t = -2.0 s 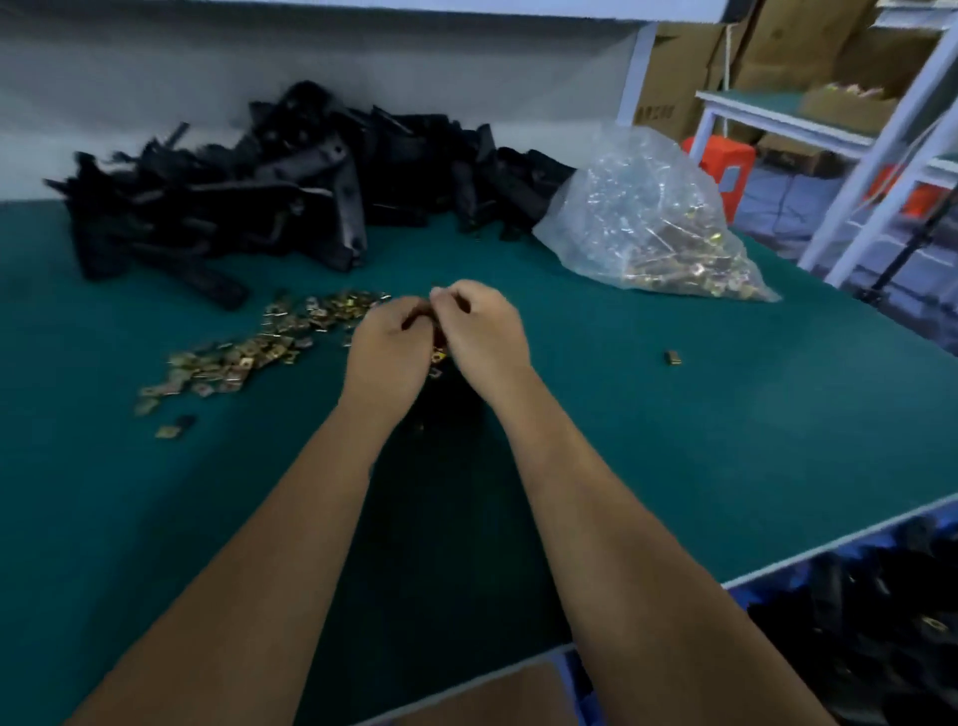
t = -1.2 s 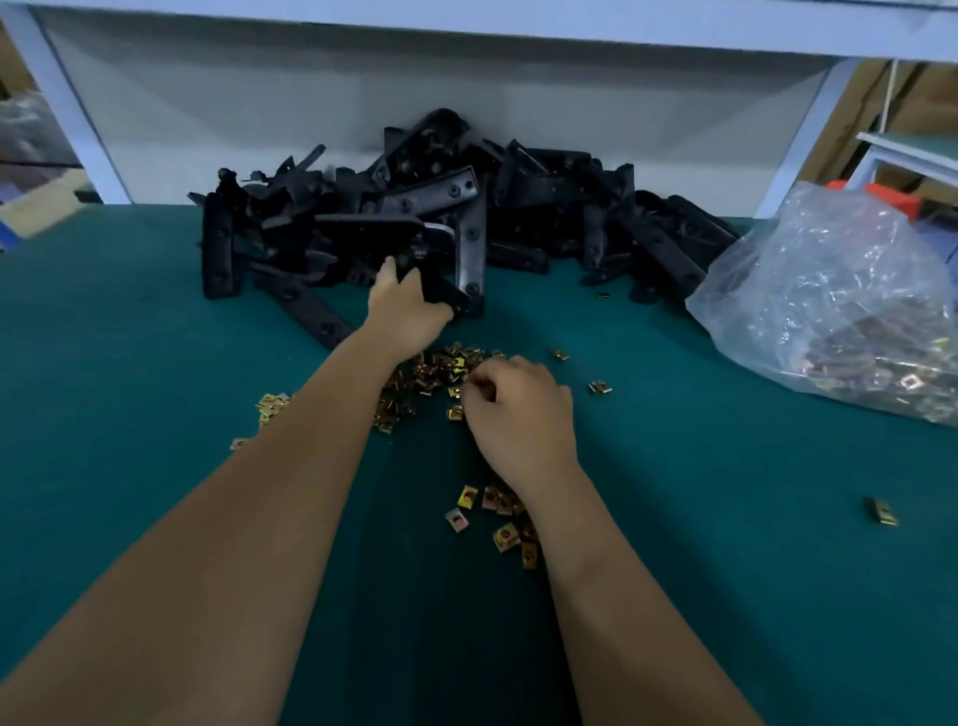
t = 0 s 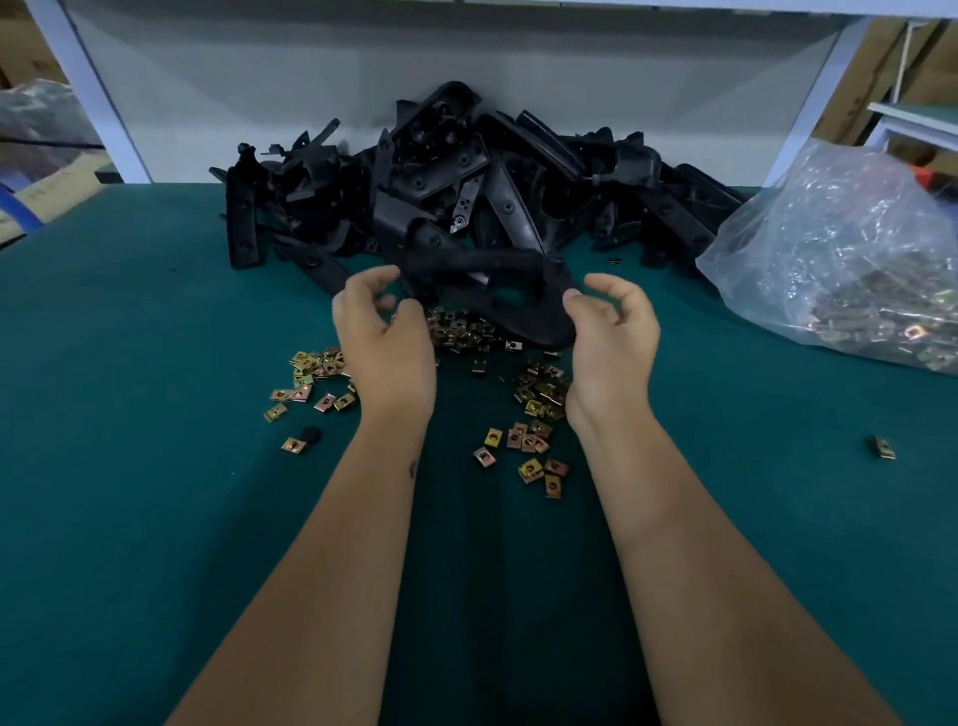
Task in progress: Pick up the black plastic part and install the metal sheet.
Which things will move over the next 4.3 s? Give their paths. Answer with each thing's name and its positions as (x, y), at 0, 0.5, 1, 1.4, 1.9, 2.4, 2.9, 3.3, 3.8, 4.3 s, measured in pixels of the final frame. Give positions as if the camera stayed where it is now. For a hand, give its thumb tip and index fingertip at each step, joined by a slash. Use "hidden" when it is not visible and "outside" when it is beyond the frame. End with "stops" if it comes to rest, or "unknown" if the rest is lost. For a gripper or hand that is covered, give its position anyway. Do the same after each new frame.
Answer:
black angled plastic part: (486, 287) (419, 231) (343, 267) (370, 279) (418, 265) (410, 255) stops
small brass metal clip: hidden hidden hidden (511, 327) (505, 297) (490, 304) (487, 313) (490, 321) (492, 316) (492, 290)
left hand: (401, 304)/(401, 269) (439, 283)/(447, 268) (380, 279)/(392, 280) (413, 293)/(416, 290) (454, 310)/(463, 261) (477, 302)/(490, 302) (469, 303)/(487, 311) (475, 306)/(491, 319) (474, 298)/(492, 312) (485, 309)/(498, 300)
right hand: (567, 294)/(580, 280) (491, 293)/(504, 248) (542, 329)/(519, 338) (513, 328)/(510, 325) (510, 308)/(509, 286) (494, 313)/(492, 285) (480, 327)/(489, 313) (478, 334)/(484, 320) (483, 328)/(483, 311) (501, 305)/(490, 291)

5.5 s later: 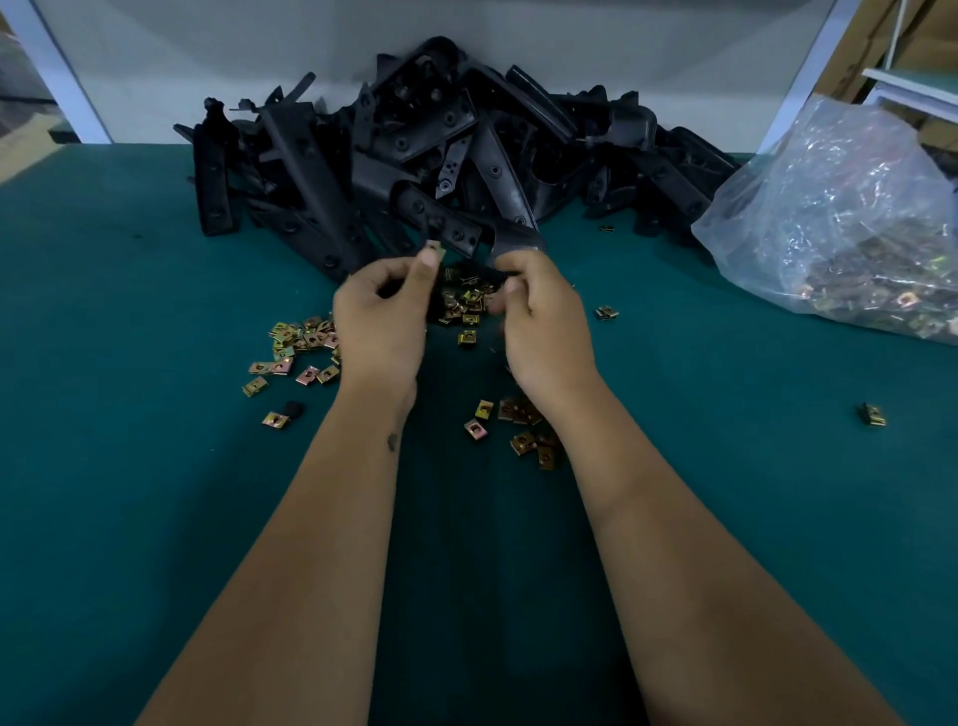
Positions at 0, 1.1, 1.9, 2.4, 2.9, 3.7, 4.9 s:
black angled plastic part: (341, 225) (317, 242) (406, 244) (415, 244) (405, 246) (401, 244) (265, 245)
small brass metal clip: hidden hidden (497, 249) (500, 245) (502, 253) (499, 265) (340, 219)
left hand: (430, 246)/(441, 265) (420, 266)/(409, 250) (463, 278)/(451, 226) (466, 287)/(475, 234) (476, 301)/(480, 239) (487, 285)/(482, 263) (347, 238)/(333, 224)
right hand: (516, 279)/(494, 261) (468, 332)/(477, 325) (504, 258)/(499, 245) (505, 260)/(503, 248) (504, 268)/(506, 253) (496, 274)/(506, 262) (415, 352)/(402, 328)

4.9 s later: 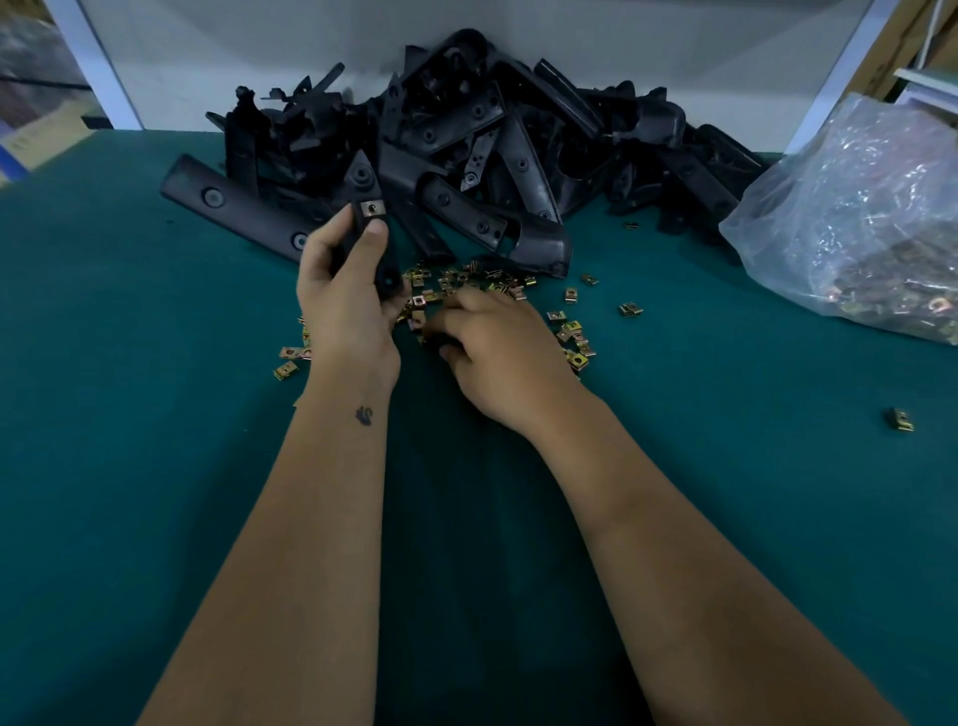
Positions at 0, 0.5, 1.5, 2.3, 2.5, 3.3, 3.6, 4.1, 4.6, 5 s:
black angled plastic part: (299, 232) (335, 230) (439, 243) (438, 237) (432, 237) (422, 242) (420, 239) (421, 239) (416, 247) (414, 253)
small brass metal clip: (373, 208) (407, 214) (483, 211) (501, 216) (502, 216) (495, 222) (495, 221) (498, 219) (495, 223) (489, 218)
small brass metal clip: hidden (445, 346) (507, 251) (522, 264) (526, 261) (517, 268) stops
left hand: (379, 227)/(365, 213) (406, 229)/(398, 217) (460, 270)/(484, 242) (501, 295)/(496, 224) (509, 293)/(497, 227) (505, 298)/(490, 235) (506, 299)/(493, 235) (501, 300)/(494, 232) (506, 299)/(492, 237) (507, 287)/(485, 236)
right hand: (440, 342)/(427, 318) (449, 344)/(452, 328) (511, 267)/(505, 250) (523, 266)/(519, 249) (525, 265)/(524, 248) (520, 270)/(513, 257) (519, 270)/(513, 258) (520, 272)/(512, 261) (516, 273)/(513, 261) (528, 266)/(515, 240)

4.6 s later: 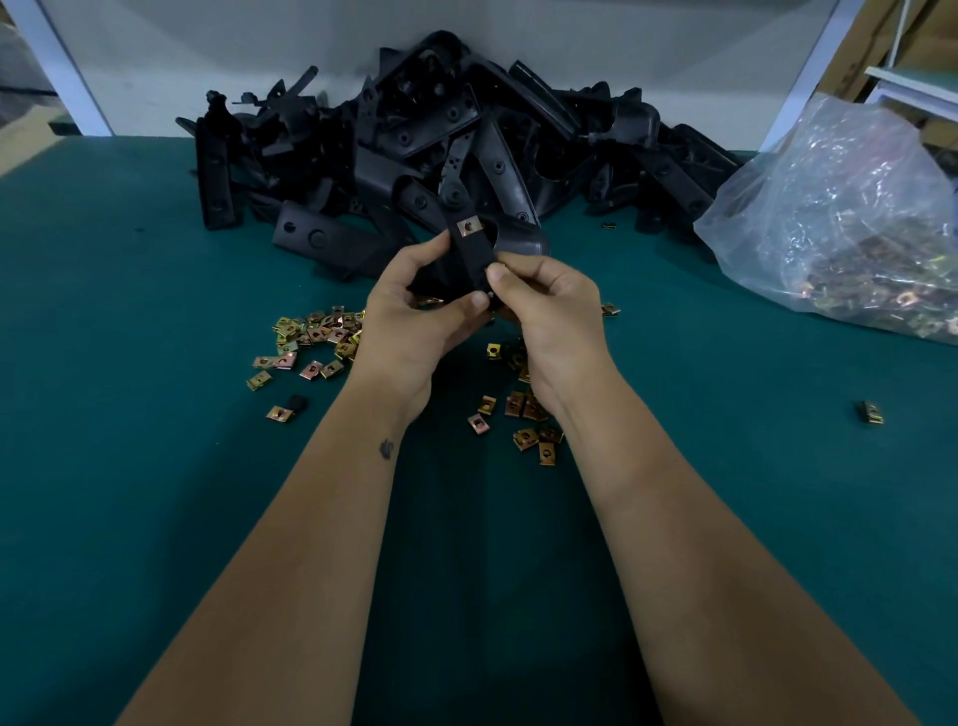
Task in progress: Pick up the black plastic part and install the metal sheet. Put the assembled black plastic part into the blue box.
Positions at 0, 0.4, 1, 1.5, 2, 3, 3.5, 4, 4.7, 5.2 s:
black angled plastic part: (389, 251) (387, 257) (386, 282) (444, 252) (707, 264) outside hidden hidden hidden hidden
black angled plastic part: (510, 192) (510, 192) (510, 192) (510, 192) (510, 192) (510, 192) (510, 192) (510, 192) (510, 192) (511, 220)
small brass metal clip: (469, 226) (462, 221) (459, 226) (500, 205) (797, 198) hidden hidden hidden hidden hidden
small brass metal clip: (489, 272) (490, 266) (492, 268) (527, 250) (832, 248) hidden hidden hidden hidden hidden
left hand: (482, 302)/(466, 240) (483, 290)/(459, 240) (460, 259)/(462, 249) (410, 248)/(315, 210) (628, 245)/(613, 242) outside outside (652, 317)/(686, 347) (468, 277)/(490, 276) (463, 277)/(488, 273)
right hand: (491, 275)/(489, 264) (504, 269)/(489, 243) (474, 274)/(497, 265) (501, 253)/(524, 252) (732, 292)/(738, 298) outside outside (684, 291)/(663, 282) (564, 255)/(549, 234) (552, 264)/(567, 233)

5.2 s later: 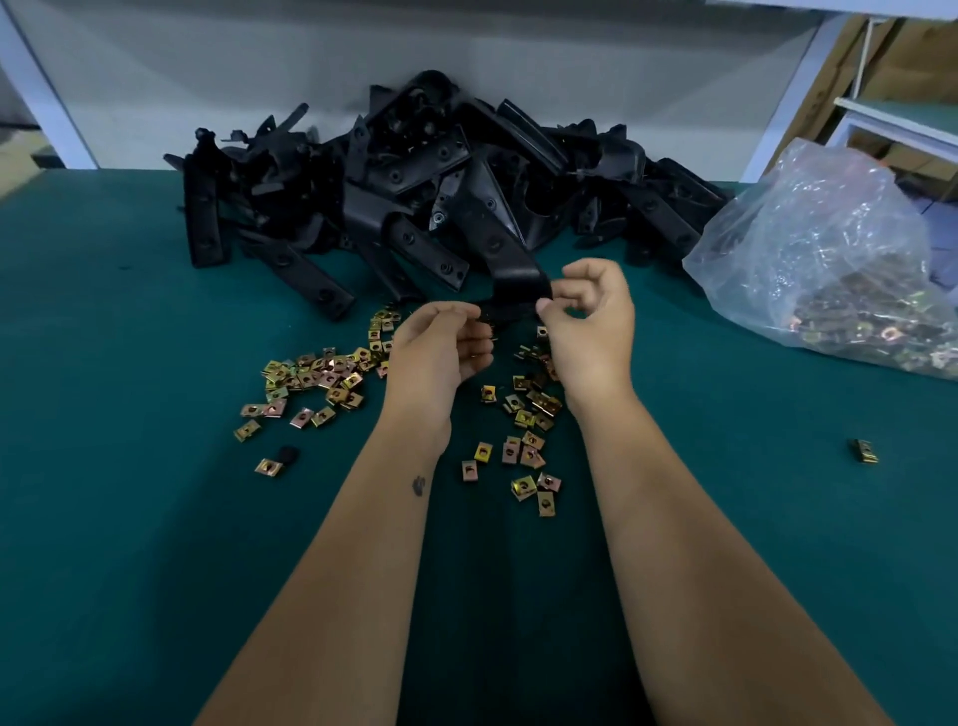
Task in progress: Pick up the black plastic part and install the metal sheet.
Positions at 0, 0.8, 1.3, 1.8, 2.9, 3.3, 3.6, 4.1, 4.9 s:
black angled plastic part: (504, 262) (308, 289) (301, 295) (294, 291) (396, 300) (399, 301) (400, 302) (404, 302) (306, 304)
small brass metal clip: hidden hidden hidden hidden (491, 296) (496, 294) (488, 295) (485, 296) (368, 260)
left hand: (457, 318)/(482, 316) (344, 294)/(336, 263) (351, 305)/(336, 277) (343, 303)/(327, 274) (455, 302)/(433, 278) (466, 309)/(439, 281) (465, 311)/(440, 282) (476, 313)/(450, 287) (361, 279)/(346, 273)
right hand: (545, 304)/(561, 275) (535, 313)/(526, 289) (447, 353)/(449, 340) (418, 374)/(418, 368) (496, 299)/(499, 293) (498, 290)/(505, 297) (487, 299)/(492, 302) (478, 303)/(485, 306) (446, 369)/(436, 368)

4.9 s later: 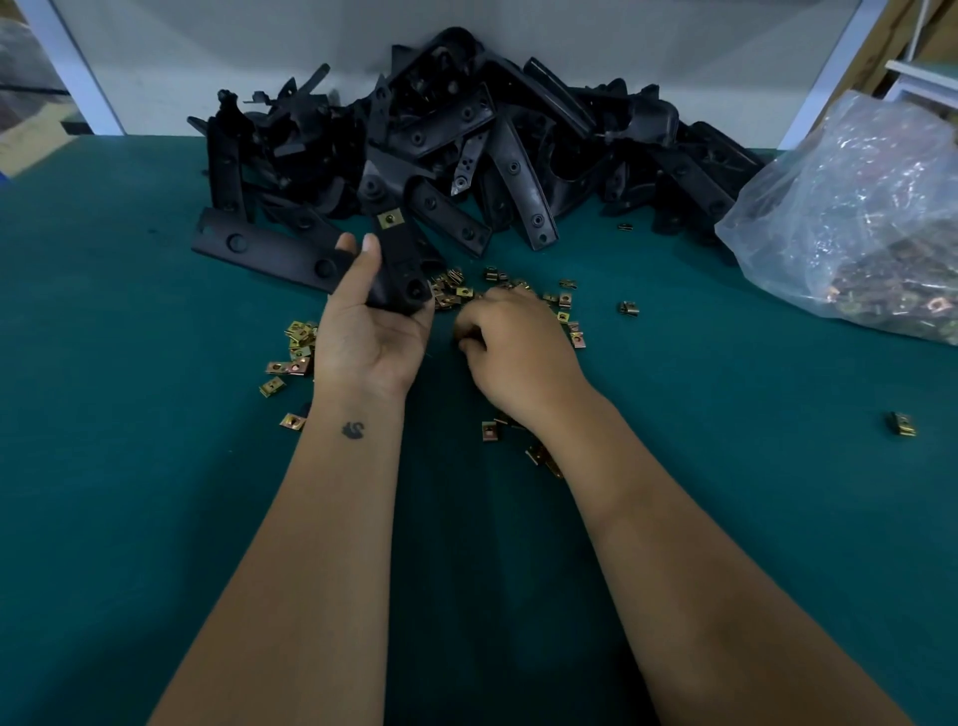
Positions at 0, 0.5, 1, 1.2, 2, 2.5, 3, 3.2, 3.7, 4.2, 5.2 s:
black angled plastic part: (329, 262) (381, 261) (398, 263) (400, 263) (390, 257) (392, 258) (409, 256) (432, 254) (431, 245) (440, 243) (412, 254)
small brass metal clip: (391, 219) (450, 228) (468, 235) (472, 235) (465, 227) (466, 227) (481, 228) (495, 232) (499, 226) (511, 229) (478, 216)
small brass metal clip: hidden hidden (503, 257) (502, 256) (490, 276) (494, 276) (495, 274) (497, 276) (500, 275) (498, 271) (492, 265)
left hand: (384, 238)/(369, 232) (436, 255)/(419, 242) (453, 262)/(435, 247) (456, 263)/(437, 247) (455, 271)/(426, 234) (456, 271)/(426, 233) (467, 268)/(440, 236) (471, 266)/(464, 253) (474, 264)/(466, 255) (487, 266)/(482, 255) (476, 276)/(496, 274)
right hand: (467, 333)/(457, 332) (494, 285)/(482, 264) (507, 265)/(503, 254) (509, 263)/(510, 254) (488, 278)/(494, 259) (495, 273)/(502, 269) (492, 276)/(504, 271) (494, 278)/(519, 266) (496, 278)/(528, 276) (497, 273)/(520, 261) (477, 270)/(502, 297)

